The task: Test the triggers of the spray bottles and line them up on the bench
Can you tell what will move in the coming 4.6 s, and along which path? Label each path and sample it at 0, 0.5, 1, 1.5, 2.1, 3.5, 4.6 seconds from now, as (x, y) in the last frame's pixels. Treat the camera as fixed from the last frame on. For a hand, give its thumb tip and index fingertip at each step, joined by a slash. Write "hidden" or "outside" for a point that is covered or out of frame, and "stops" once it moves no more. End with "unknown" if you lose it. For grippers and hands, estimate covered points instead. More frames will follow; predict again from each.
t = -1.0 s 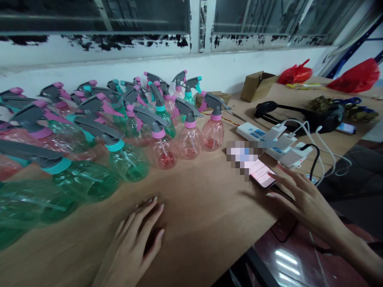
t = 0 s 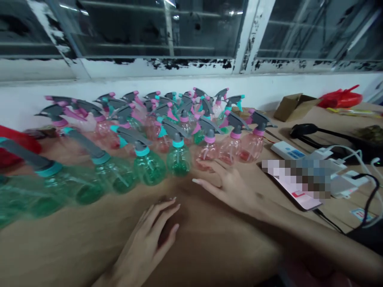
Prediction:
green spray bottle with teal trigger: (178, 152) (178, 155) (185, 171) (218, 210) (231, 196) (221, 180) (215, 180)
left hand: (174, 224)/(179, 207) (151, 223)/(158, 210) (167, 212)/(164, 192) (226, 245)/(211, 198) (240, 234)/(226, 183) (198, 213)/(195, 182) (199, 211)/(193, 184)
right hand: (199, 181)/(198, 164) (172, 160)/(187, 142) (177, 178)/(192, 160) (212, 229)/(220, 197) (223, 184)/(231, 179) (209, 171)/(206, 166) (202, 171)/(197, 161)

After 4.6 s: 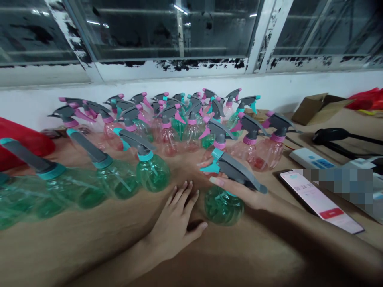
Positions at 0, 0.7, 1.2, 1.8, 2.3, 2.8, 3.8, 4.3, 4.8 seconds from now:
green spray bottle with teal trigger: (226, 194) (226, 195) (224, 194) (228, 203) stops
right hand: (211, 183)/(205, 170) (211, 185)/(216, 191) (212, 185)/(212, 185) (215, 192)/(216, 191) (215, 196)/(205, 181) unknown

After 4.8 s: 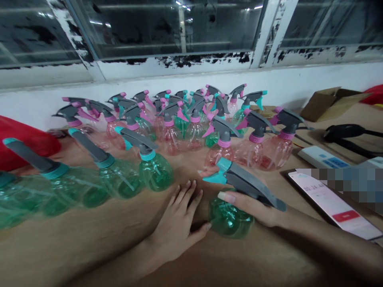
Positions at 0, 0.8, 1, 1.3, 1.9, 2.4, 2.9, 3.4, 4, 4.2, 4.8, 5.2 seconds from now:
green spray bottle with teal trigger: (233, 206) (234, 202) (234, 202) (234, 202) (234, 202) (234, 202) (235, 198) (238, 193) stops
right hand: (218, 197)/(206, 180) (218, 194)/(210, 175) (218, 193)/(209, 175) (219, 194)/(210, 176) (220, 194)/(210, 178) (219, 194)/(207, 174) (220, 186)/(212, 174) (226, 177)/(222, 173) (225, 176)/(217, 166) (226, 176)/(217, 165) (226, 178)/(215, 160) (224, 180)/(216, 165)

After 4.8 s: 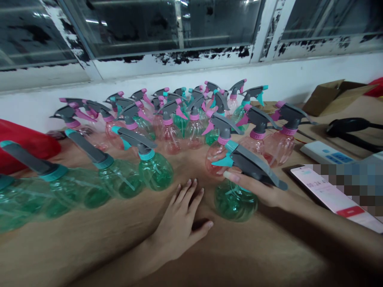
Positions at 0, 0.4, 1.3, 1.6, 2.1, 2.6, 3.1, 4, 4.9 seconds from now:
green spray bottle with teal trigger: (239, 189) (239, 189) (240, 189) (239, 190) (239, 189) (239, 189) (239, 189) (240, 189) (187, 156)
right hand: (227, 176)/(215, 158) (224, 178)/(217, 164) (227, 174)/(223, 173) (224, 176)/(218, 167) (224, 177)/(216, 161) (224, 177)/(215, 158) (222, 176)/(217, 162) (228, 192)/(226, 182) (177, 167)/(188, 145)

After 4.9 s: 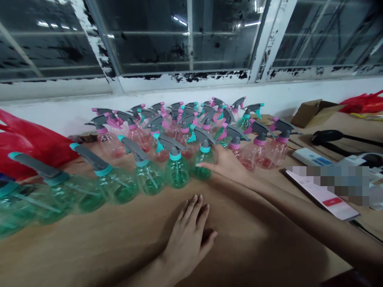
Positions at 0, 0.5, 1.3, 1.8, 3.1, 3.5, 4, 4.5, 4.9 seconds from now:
pink spray bottle with pink trigger: (234, 151) (231, 154) (260, 187) (261, 187) (265, 178) (265, 178) (266, 177) (263, 180) (264, 179)
left hand: (213, 233)/(210, 208) (215, 223)/(220, 205) (259, 211)/(247, 176) (258, 221)/(243, 177) (237, 216)/(229, 188) stops
right hand: (199, 165)/(206, 147) (234, 153)/(241, 141) (255, 187)/(255, 170) (259, 171)/(255, 167) (255, 170)/(249, 167) (255, 171)/(253, 169) stops

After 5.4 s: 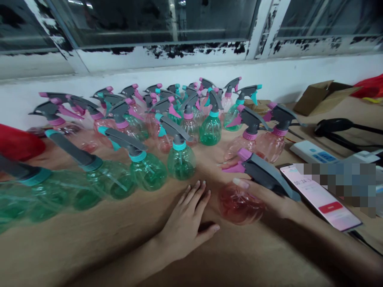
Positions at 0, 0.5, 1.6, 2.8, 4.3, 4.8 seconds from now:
pink spray bottle with pink trigger: (245, 194) (244, 192) (248, 190) (247, 190) hidden (228, 189)
right hand: (235, 183)/(229, 183) (235, 183)/(229, 177) (234, 180)/(228, 169) (234, 183)/(225, 176) unknown

